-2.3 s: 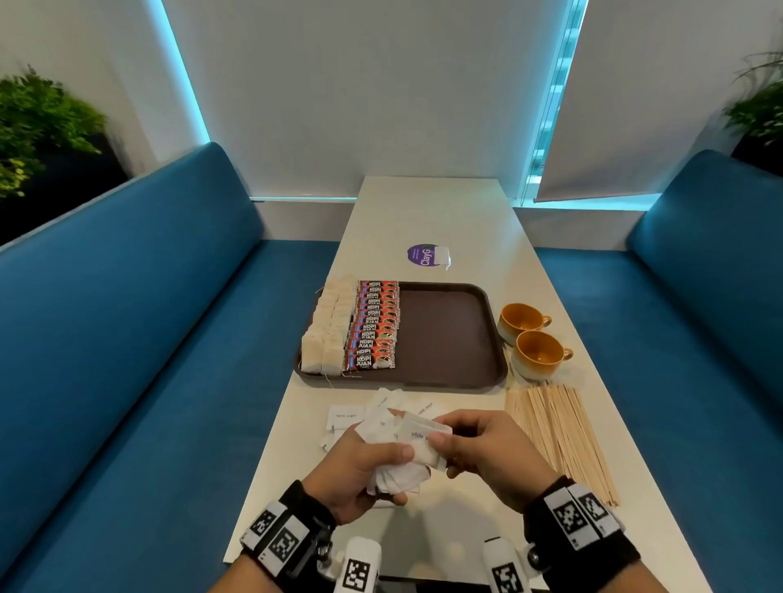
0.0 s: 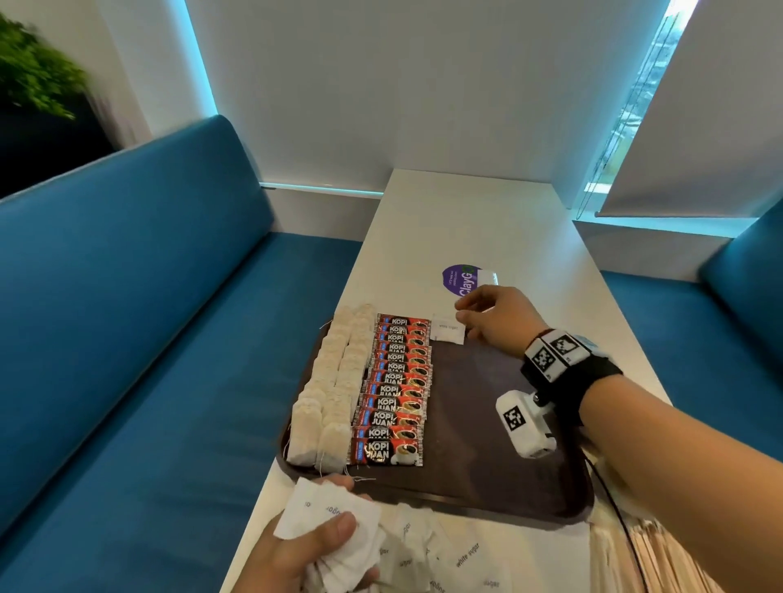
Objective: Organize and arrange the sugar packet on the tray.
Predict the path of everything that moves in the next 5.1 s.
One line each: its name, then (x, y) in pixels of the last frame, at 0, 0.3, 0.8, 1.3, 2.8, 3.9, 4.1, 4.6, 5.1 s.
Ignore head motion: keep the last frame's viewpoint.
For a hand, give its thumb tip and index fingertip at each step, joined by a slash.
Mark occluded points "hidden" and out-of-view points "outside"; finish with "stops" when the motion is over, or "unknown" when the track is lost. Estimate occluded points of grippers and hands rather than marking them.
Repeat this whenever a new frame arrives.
stack of white sugar packets: hidden (338, 592) outside outside outside (349, 560) (342, 567) outside outside
white sugar packet: hidden hidden outside outside (437, 520) (447, 339) stops
white sugar packet: hidden hidden hidden hidden (360, 590) (350, 541) (345, 541) outside outside

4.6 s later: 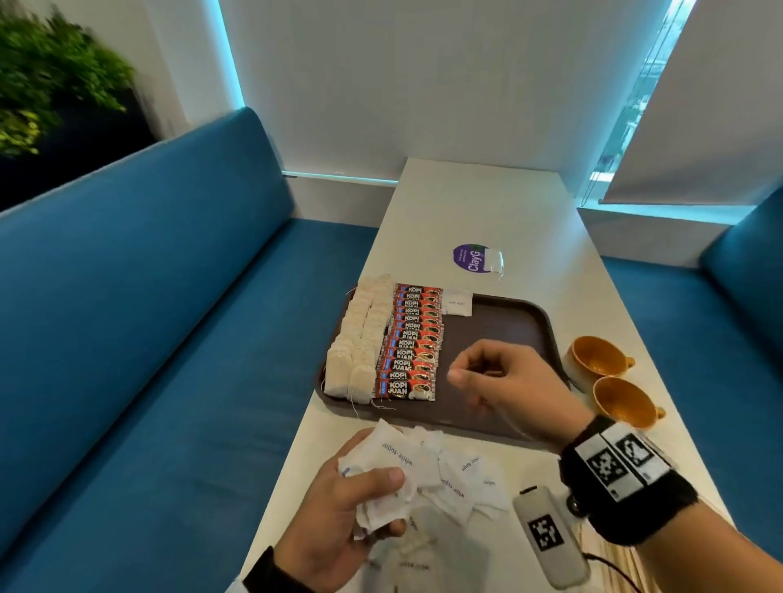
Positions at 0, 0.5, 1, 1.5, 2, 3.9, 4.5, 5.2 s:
stack of white sugar packets: (383, 479) (396, 561) (400, 578) (409, 570) (412, 575) (378, 476) (390, 521) outside
white sugar packet: (394, 455) (439, 489) (444, 532) (451, 514) (455, 530) (455, 309) stops
white sugar packet: hidden hidden hidden hidden hidden (388, 468) (408, 498) (444, 568)
left hand: (411, 490)/(415, 442) (404, 499)/(430, 501) (430, 553)/(432, 502) (448, 572)/(435, 509) (441, 531)/(435, 519) (386, 510)/(378, 472) (419, 536)/(426, 491) (425, 545)/(441, 542)
right hand: (450, 376)/(455, 376) (456, 518)/(456, 515) (500, 550)/(466, 556) (473, 543)/(475, 517) (478, 528)/(477, 505) (467, 304)/(470, 302) (451, 448)/(447, 433) (459, 558)/(457, 534)

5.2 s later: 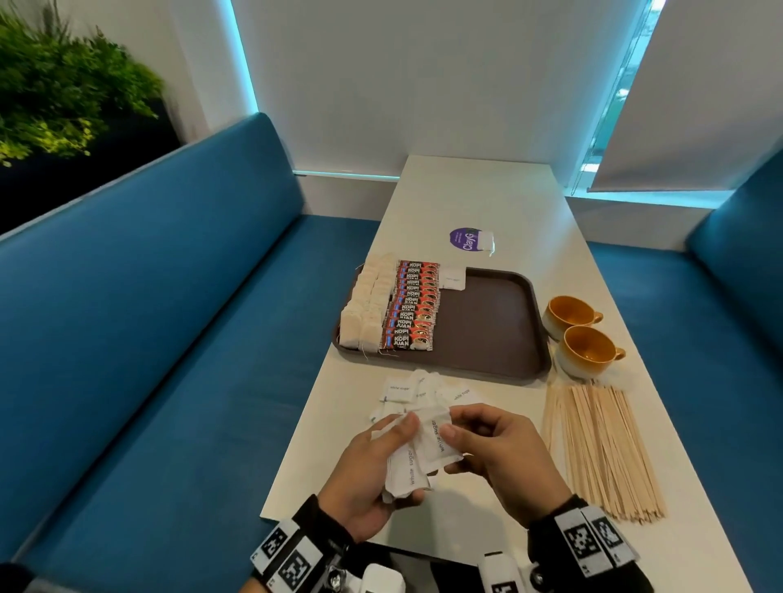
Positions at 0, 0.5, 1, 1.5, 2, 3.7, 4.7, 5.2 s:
stack of white sugar packets: (403, 462) (411, 472) (421, 460) (411, 445) (411, 437) (386, 402) (394, 432) (412, 463)
white sugar packet: (434, 438) (452, 417) (428, 425) (434, 419) (437, 415) (452, 291) stops
white sugar packet: hidden hidden hidden hidden hidden (398, 384) (421, 420) (440, 421)
left hand: (420, 417)/(432, 424) (451, 451)/(442, 442) (414, 399)/(439, 425) (440, 433)/(441, 414) (419, 392)/(433, 400) (406, 429)/(411, 412) (424, 416)/(421, 409) (417, 412)/(432, 437)
right hand: (445, 431)/(445, 418) (462, 432)/(464, 406) (437, 427)/(433, 422) (464, 428)/(454, 415) (449, 423)/(449, 405) (460, 284)/(471, 281) (427, 439)/(430, 427) (443, 431)/(442, 423)

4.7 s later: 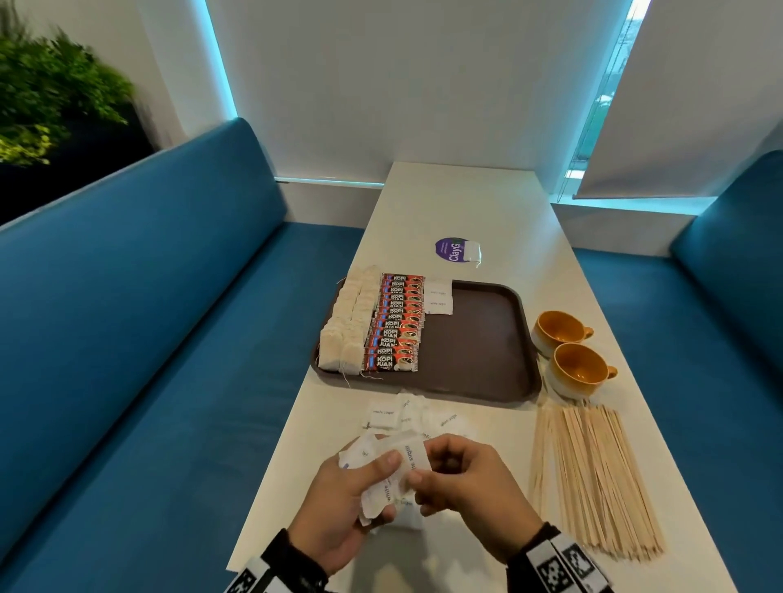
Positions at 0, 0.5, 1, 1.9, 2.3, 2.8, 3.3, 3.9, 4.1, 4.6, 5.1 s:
stack of white sugar packets: (373, 473) (392, 511) (377, 489) (377, 481) (370, 453) (361, 434) (360, 437) (366, 438) (377, 450) (369, 472) (391, 484)
white sugar packet: (401, 465) (421, 462) (414, 459) (427, 456) (454, 340) (440, 311) stops
white sugar packet: hidden hidden hidden hidden (378, 451) (372, 433) (374, 436) (382, 436) (394, 446) (409, 463) (415, 464)
left hand: (406, 457)/(404, 444) (397, 453)/(415, 477) (409, 480)/(413, 457) (421, 481)/(405, 453) (386, 465)/(392, 423) (375, 439)/(389, 427) (373, 442)/(385, 426) (383, 445)/(394, 428) (394, 453)/(401, 431) (397, 448)/(403, 442) (411, 442)/(425, 439)
right hand: (409, 482)/(412, 467) (427, 472)/(425, 465) (452, 475)/(451, 468) (437, 465)/(434, 445) (464, 347)/(463, 336) (445, 314)/(451, 308) (445, 308)/(458, 307) (421, 378)/(423, 376) (409, 419)/(412, 411) (419, 471)/(418, 461) (409, 481)/(405, 469)

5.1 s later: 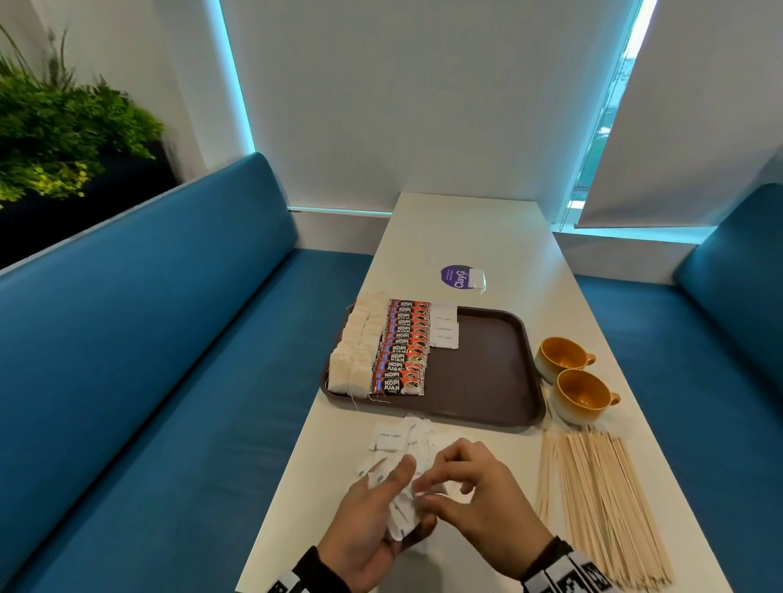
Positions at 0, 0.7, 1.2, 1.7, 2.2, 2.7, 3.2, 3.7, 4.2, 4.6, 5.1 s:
stack of white sugar packets: (399, 504) (392, 491) (390, 485) (373, 466) (375, 466) (377, 466) (381, 467) (372, 505) (371, 536) (378, 531) (359, 532)
white sugar packet: (422, 484) (424, 470) (423, 467) (462, 361) (443, 347) stops
white sugar packet: hidden hidden hidden (382, 454) (385, 455) (387, 454) (391, 455) (397, 482) (417, 510) (415, 505) (436, 481)
left hand: (419, 462)/(431, 460) (433, 501)/(433, 464) (418, 498)/(421, 457) (387, 472)/(397, 441) (388, 470)/(403, 454) (391, 471)/(402, 458) (394, 469)/(402, 454) (397, 501)/(396, 472) (398, 494)/(400, 496) (404, 493)/(408, 495) (357, 470)/(380, 503)
right hand: (416, 500)/(413, 489) (439, 489)/(440, 467) (436, 482)/(438, 439) (470, 369)/(472, 359) (450, 349)/(456, 344) (448, 345)/(460, 345) (447, 396)/(449, 395) (414, 488)/(417, 484) (437, 494)/(435, 501) (429, 515)/(437, 504) (455, 492)/(453, 466)

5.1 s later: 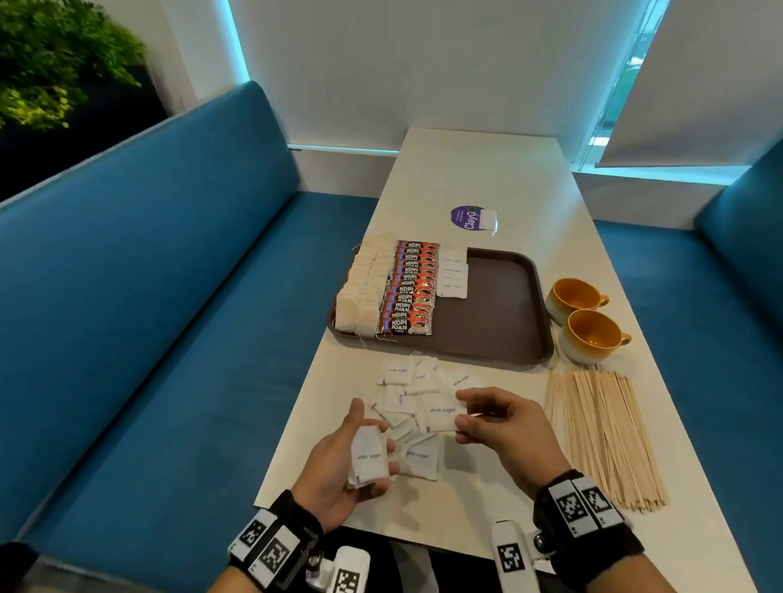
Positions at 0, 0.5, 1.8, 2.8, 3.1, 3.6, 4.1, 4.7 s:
stack of white sugar packets: (368, 456) (388, 423) (366, 401) (374, 461) (373, 457) (380, 453) (371, 435) (372, 436)
white sugar packet: (443, 412) (469, 322) (451, 295) stops
white sugar packet: hidden hidden (380, 385) (413, 439) (425, 433) (440, 434) (465, 324) (449, 303)
left hand: (365, 401)/(388, 432) (403, 426)/(410, 402) (385, 406)/(385, 398) (417, 463)/(403, 433) (409, 453)/(401, 432) (399, 455)/(401, 429) (387, 439)/(391, 429) (387, 437)/(391, 428)
right hand: (462, 422)/(460, 399) (481, 334)/(482, 323) (478, 287)/(477, 286) (433, 448)/(435, 436) (442, 448)/(444, 421) (455, 448)/(458, 426) (477, 334)/(481, 322) (457, 307)/(458, 298)

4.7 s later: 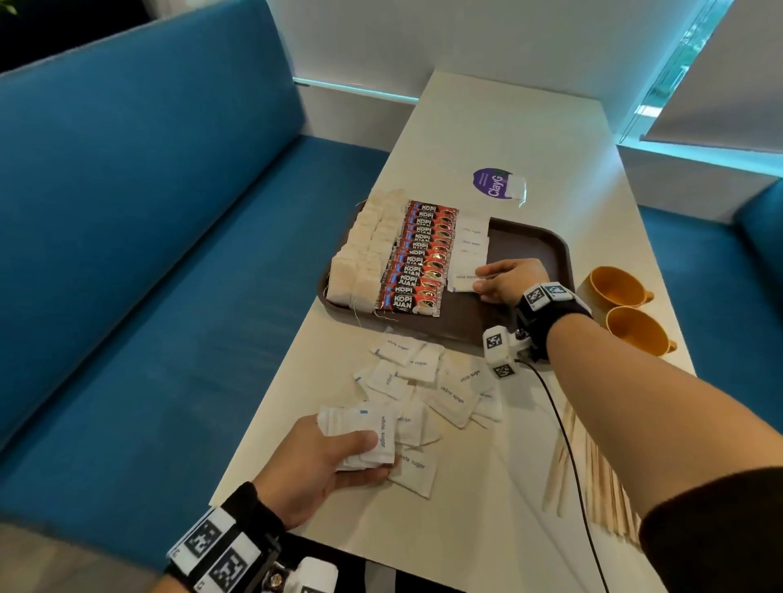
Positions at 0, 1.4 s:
white sugar packet: (465, 281) (461, 302)
white sugar packet: (377, 432) (403, 440)
right hand: (474, 287)/(475, 277) (405, 450)/(402, 445)

